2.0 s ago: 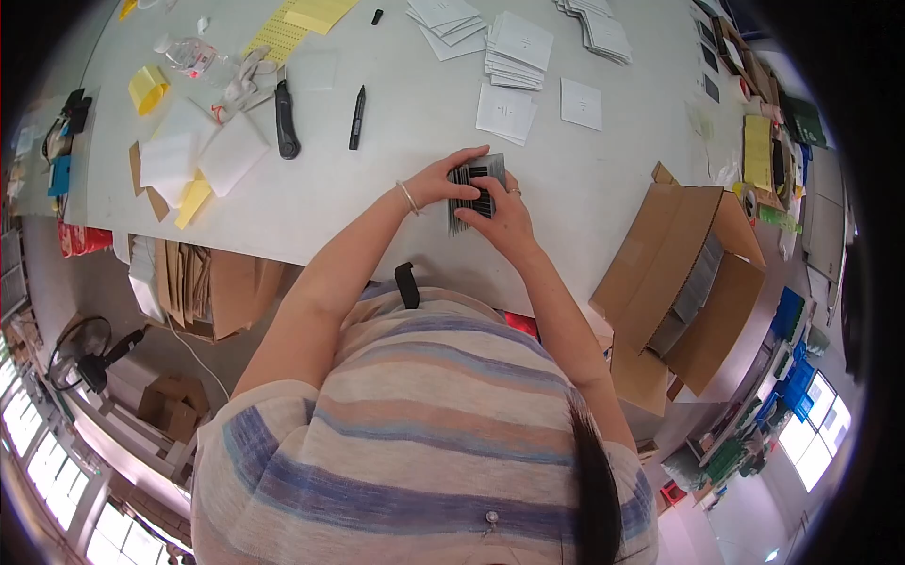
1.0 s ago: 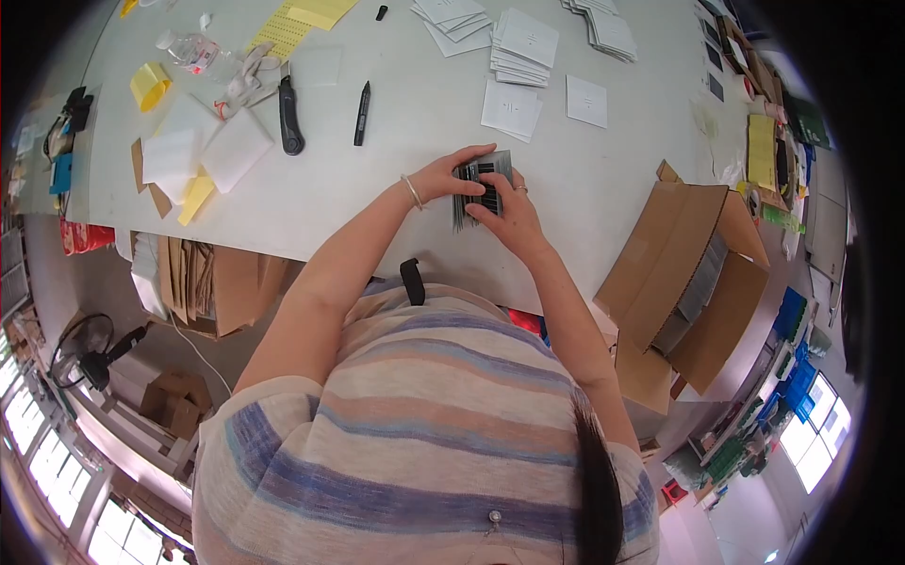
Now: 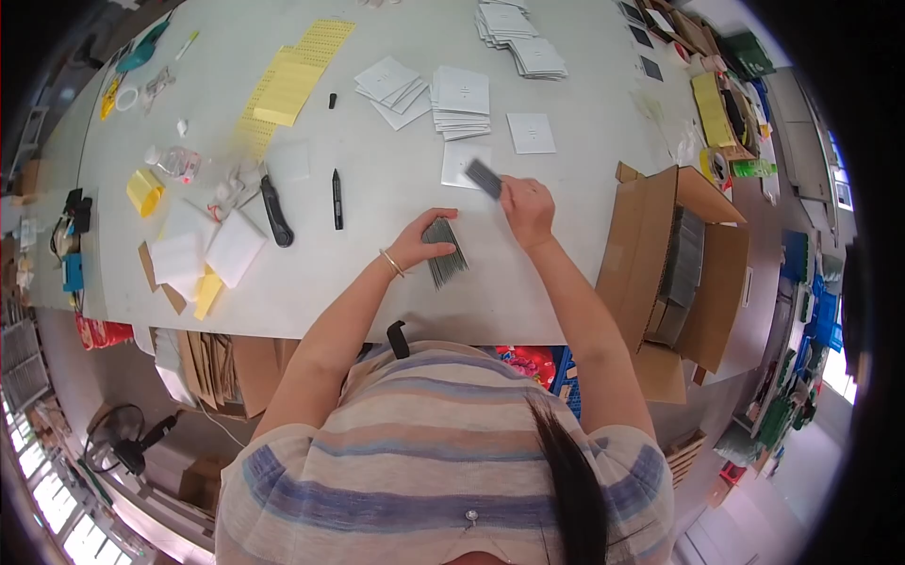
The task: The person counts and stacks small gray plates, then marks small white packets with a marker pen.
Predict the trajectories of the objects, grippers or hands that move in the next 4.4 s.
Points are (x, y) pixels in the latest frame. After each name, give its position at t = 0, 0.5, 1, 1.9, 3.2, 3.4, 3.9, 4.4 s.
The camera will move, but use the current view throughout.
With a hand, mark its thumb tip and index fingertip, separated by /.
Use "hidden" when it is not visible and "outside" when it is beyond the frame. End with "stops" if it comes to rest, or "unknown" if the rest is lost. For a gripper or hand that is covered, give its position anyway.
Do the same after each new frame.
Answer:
stack of gray plates: (444, 251) (444, 252) (481, 256) (652, 318) (667, 311) hidden hidden hidden
left hand: (453, 250)/(455, 213) (451, 242)/(456, 209) (468, 273)/(475, 218) (499, 270)/(511, 217) (409, 236)/(403, 225) (406, 201)/(396, 190) (420, 131)/(410, 128) (453, 157)/(457, 170)
right hand: (503, 190)/(502, 184) (437, 284)/(468, 248) (479, 278)/(507, 248) (652, 344)/(669, 318) (667, 288)/(690, 254) (503, 215)/(511, 190) (479, 204)/(477, 168) (476, 96)/(470, 76)

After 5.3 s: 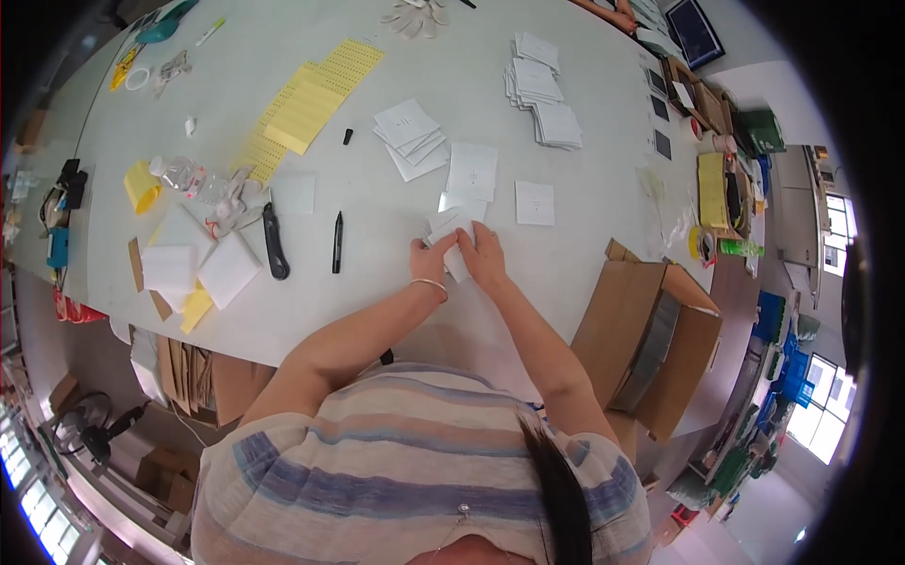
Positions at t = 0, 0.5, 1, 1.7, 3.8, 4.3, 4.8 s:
stack of gray plates with white backs: (452, 237) (393, 297) (370, 297) (373, 296) (404, 299) (399, 306) (396, 302)
left hand: (449, 232)/(436, 235) (390, 291)/(377, 283) (371, 301)/(349, 293) (379, 299)/(351, 287) (405, 295)/(415, 264) (406, 301)/(409, 274) (402, 302)/(409, 271)
right hand: (455, 235)/(470, 225) (421, 303)/(433, 279) (437, 282)/(446, 247) (441, 297)/(444, 273) (392, 324)/(425, 282) (390, 336)/(415, 287) (404, 336)/(418, 281)

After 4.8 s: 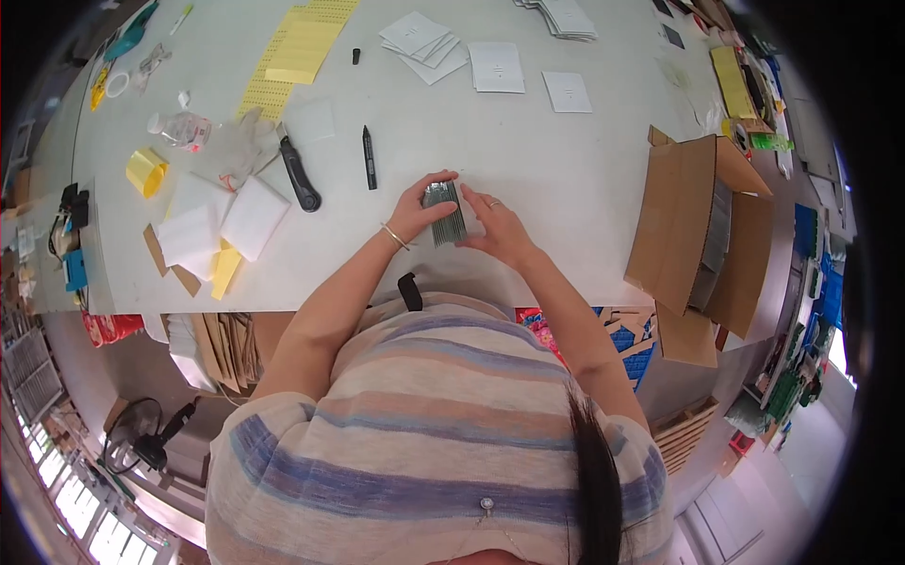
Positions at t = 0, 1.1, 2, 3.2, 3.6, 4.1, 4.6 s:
right hand: (460, 248)/(464, 183) (453, 223)/(458, 189) (444, 232)/(461, 201) (440, 231)/(456, 197) stops

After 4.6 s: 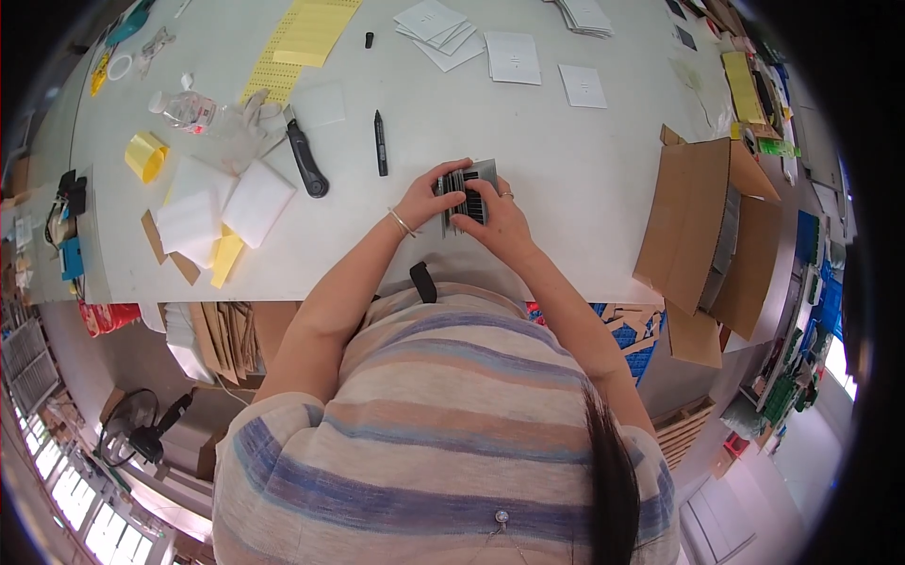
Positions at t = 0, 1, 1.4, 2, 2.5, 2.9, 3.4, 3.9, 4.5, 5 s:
thin bunch of white-backed plates: (513, 58) (513, 58) (513, 58) (509, 59) (509, 62) (517, 109) (472, 199) (474, 201) hidden hidden
left hand: (463, 196)/(468, 162) (467, 203)/(472, 160) (466, 207)/(474, 167) (469, 209)/(477, 169) (468, 210)/(477, 172) (467, 209)/(475, 169) (467, 214)/(471, 153) (466, 194)/(470, 168) (468, 220)/(486, 158) (470, 216)/(482, 169)
right hand: (456, 220)/(471, 184) (469, 226)/(488, 168) (501, 200)/(486, 170) (528, 92)/(511, 42) (527, 94)/(518, 48) (531, 144)/(531, 106) (475, 229)/(486, 192) (447, 232)/(480, 190) (482, 224)/(517, 189) (478, 212)/(514, 187)

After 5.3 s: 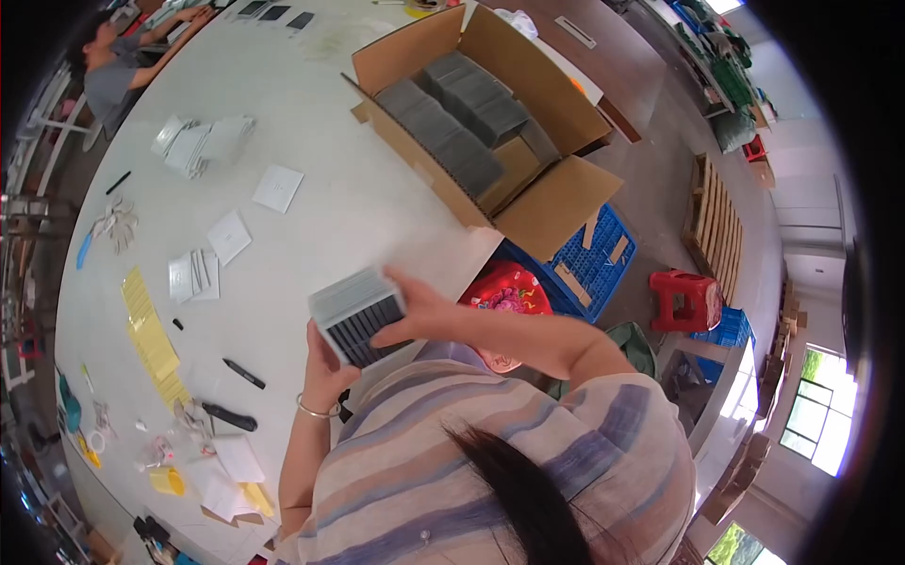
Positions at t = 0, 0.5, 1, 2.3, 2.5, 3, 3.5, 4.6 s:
stack of gray plates with white backs: (359, 318) (538, 134) (523, 144) (517, 152) (516, 151) (519, 150) (516, 144) hidden
left hand: (358, 360)/(322, 306) (311, 328)/(301, 310) (308, 330)/(301, 320) (311, 333)/(310, 325) (311, 335)/(310, 327) (318, 330)/(317, 322) (332, 330)/(331, 323) (247, 308)/(224, 312)
right hand: (379, 338)/(374, 273) (558, 147)/(545, 112) (551, 149)/(525, 127) (537, 154)/(512, 138) (539, 155)/(507, 135) (538, 159)/(506, 114) (535, 157)/(506, 110) (287, 207)/(278, 165)

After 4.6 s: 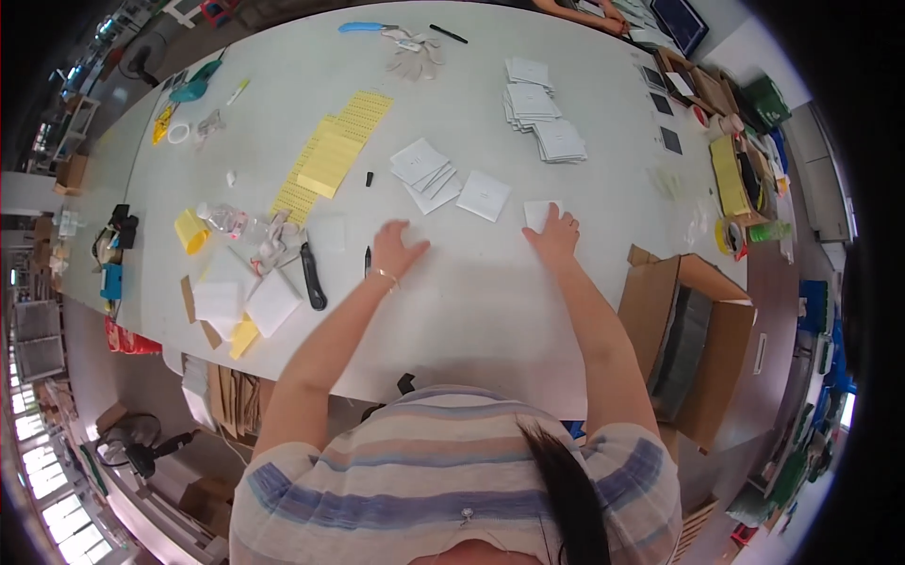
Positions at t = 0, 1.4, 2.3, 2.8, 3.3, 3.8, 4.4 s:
fanned pile of white-backed plates: (426, 174) (444, 234) (438, 256) (446, 288) (448, 311) (455, 303) (456, 304)
thin pile of white-backed plates: (484, 195) (489, 234) (440, 248) hidden hidden hidden hidden
left hand: (425, 245)/(405, 221) (440, 261)/(448, 208) (440, 269)/(444, 276) (439, 291)/(438, 293) (458, 308)/(434, 292) (461, 307)/(457, 277) (459, 306)/(456, 277)
right hand: (525, 230)/(554, 201) (488, 252)/(508, 194) (436, 243)/(457, 228) (450, 278)/(456, 272) (468, 334)/(457, 295) (460, 329)/(463, 283) (463, 324)/(465, 283)

